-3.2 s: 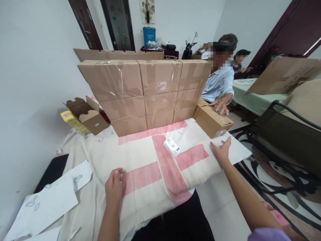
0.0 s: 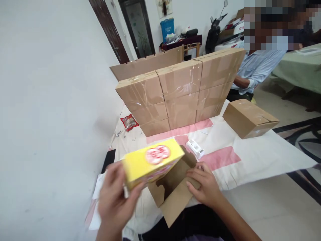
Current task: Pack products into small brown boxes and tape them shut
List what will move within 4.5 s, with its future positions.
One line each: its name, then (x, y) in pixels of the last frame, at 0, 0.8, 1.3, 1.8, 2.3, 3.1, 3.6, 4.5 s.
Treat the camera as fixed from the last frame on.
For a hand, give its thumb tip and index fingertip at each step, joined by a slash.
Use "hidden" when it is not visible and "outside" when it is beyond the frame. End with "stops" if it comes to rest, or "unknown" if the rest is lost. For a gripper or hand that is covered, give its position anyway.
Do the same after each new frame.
small brown cardboard box: (175, 187) (171, 183) (169, 188) (168, 188) (165, 190) (165, 187) (165, 187) (163, 194)
yellow product carton: (153, 163) (173, 174) (171, 182) (172, 179) (156, 181) (159, 180) (158, 180) (157, 156)
left hand: (136, 179)/(127, 163) (160, 193)/(163, 187) (150, 201)/(152, 194) (162, 193)/(159, 176) (147, 193)/(147, 181) (151, 191)/(151, 180) (150, 189)/(151, 178) (140, 221)/(145, 199)
right hand: (188, 182)/(185, 176) (193, 167)/(191, 162) (187, 175)/(185, 158) (188, 171)/(186, 170) (189, 173)/(194, 184) (188, 170)/(193, 181) (187, 169)/(193, 179) (186, 185)/(174, 182)

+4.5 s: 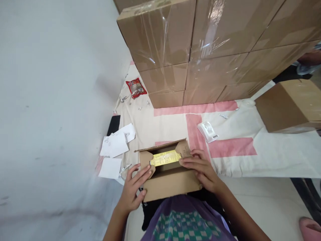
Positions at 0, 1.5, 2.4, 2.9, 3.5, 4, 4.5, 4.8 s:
small brown cardboard box: (168, 171) (170, 147) (166, 137) stops
left hand: (142, 187)/(148, 171) (166, 160)/(163, 148) (194, 158)/(192, 146) (215, 141)/(202, 123) (216, 142)/(204, 124) stops
right hand: (195, 171)/(182, 164) (194, 152)/(189, 141) (216, 128)/(213, 135) (217, 132)/(216, 134) (220, 141)/(221, 146) (219, 142)/(224, 149) stops

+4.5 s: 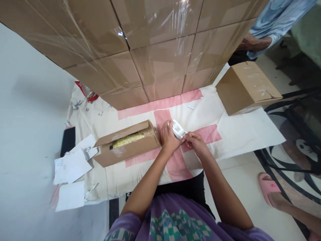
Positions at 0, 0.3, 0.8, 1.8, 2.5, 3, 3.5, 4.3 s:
white sticker sheet: (76, 165) (76, 165) (76, 165) (76, 165) (76, 165) (76, 165) (76, 165) (59, 190)
left hand: (184, 136)/(171, 120) (184, 136)/(172, 120) (182, 154)/(179, 139) (112, 185)/(114, 187) (117, 145)/(118, 144) (116, 139)/(117, 130) (105, 145)/(101, 136) (41, 202)/(50, 201)
right hand: (184, 137)/(190, 142) (185, 137)/(189, 142) (185, 148)/(188, 154) (147, 167)/(144, 157) (137, 142)/(130, 133) (138, 142)/(131, 134) (137, 141)/(131, 133) (84, 177)/(79, 165)

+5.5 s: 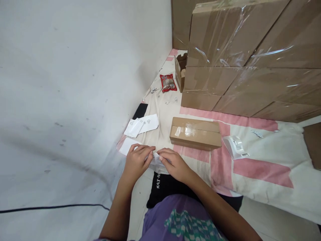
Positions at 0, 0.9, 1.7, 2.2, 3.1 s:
small brown cardboard box: (196, 134) (196, 134) (196, 134) (202, 133) (207, 134)
white sticker sheet: (159, 163) (148, 136) (142, 125) stops
left hand: (151, 153)/(156, 150) (130, 152)/(129, 146) (172, 150)/(173, 145) (178, 128)/(172, 116) (179, 128)/(173, 116)
right hand: (159, 157)/(156, 162) (152, 129)/(151, 126) (205, 160)/(203, 161) (223, 145)/(221, 140) (219, 145)/(218, 142)

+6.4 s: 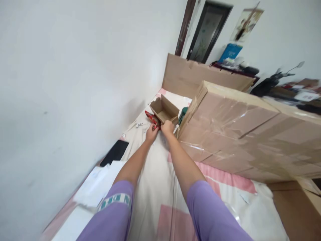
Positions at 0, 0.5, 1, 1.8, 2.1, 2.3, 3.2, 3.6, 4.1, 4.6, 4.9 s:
small brown cardboard box: (165, 112) (161, 131) (195, 234) (210, 235) outside outside (195, 238) outside outside stops
red snack packet: (152, 120) (134, 150) outside outside outside outside (190, 231) (190, 231) hidden hidden hidden
left hand: (159, 127)/(158, 127) (147, 184)/(142, 174) outside outside unknown
right hand: (161, 124)/(163, 124) (166, 178)/(161, 175) outside outside outside outside outside outside outside outside outside

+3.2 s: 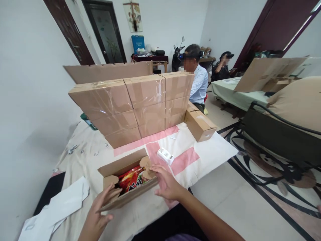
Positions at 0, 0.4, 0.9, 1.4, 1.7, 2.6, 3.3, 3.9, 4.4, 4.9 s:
small brown cardboard box: (128, 179) (132, 188) (133, 191) (132, 190) (133, 190) (133, 190) (131, 174) (125, 165) stops
left hand: (109, 212)/(109, 185) (115, 204)/(110, 189) (113, 198)/(106, 187) (113, 198)/(110, 191) (115, 197)/(113, 190) (111, 198)/(114, 192) (134, 188)/(128, 173) (163, 176)/(165, 166) (171, 162)/(161, 148) (171, 161)/(161, 148)
right hand: (155, 194)/(152, 170) (153, 184)/(155, 161) (154, 180)/(149, 166) (154, 177)/(151, 172) (155, 178)/(151, 172) (155, 175)/(150, 173) (155, 164)/(148, 160) (171, 151)/(170, 156) (167, 153)/(166, 156) (168, 154)/(169, 157)

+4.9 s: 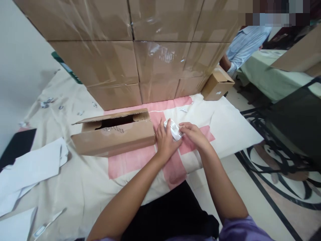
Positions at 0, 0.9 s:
right hand: (180, 128)/(180, 133) (182, 134)/(186, 140)

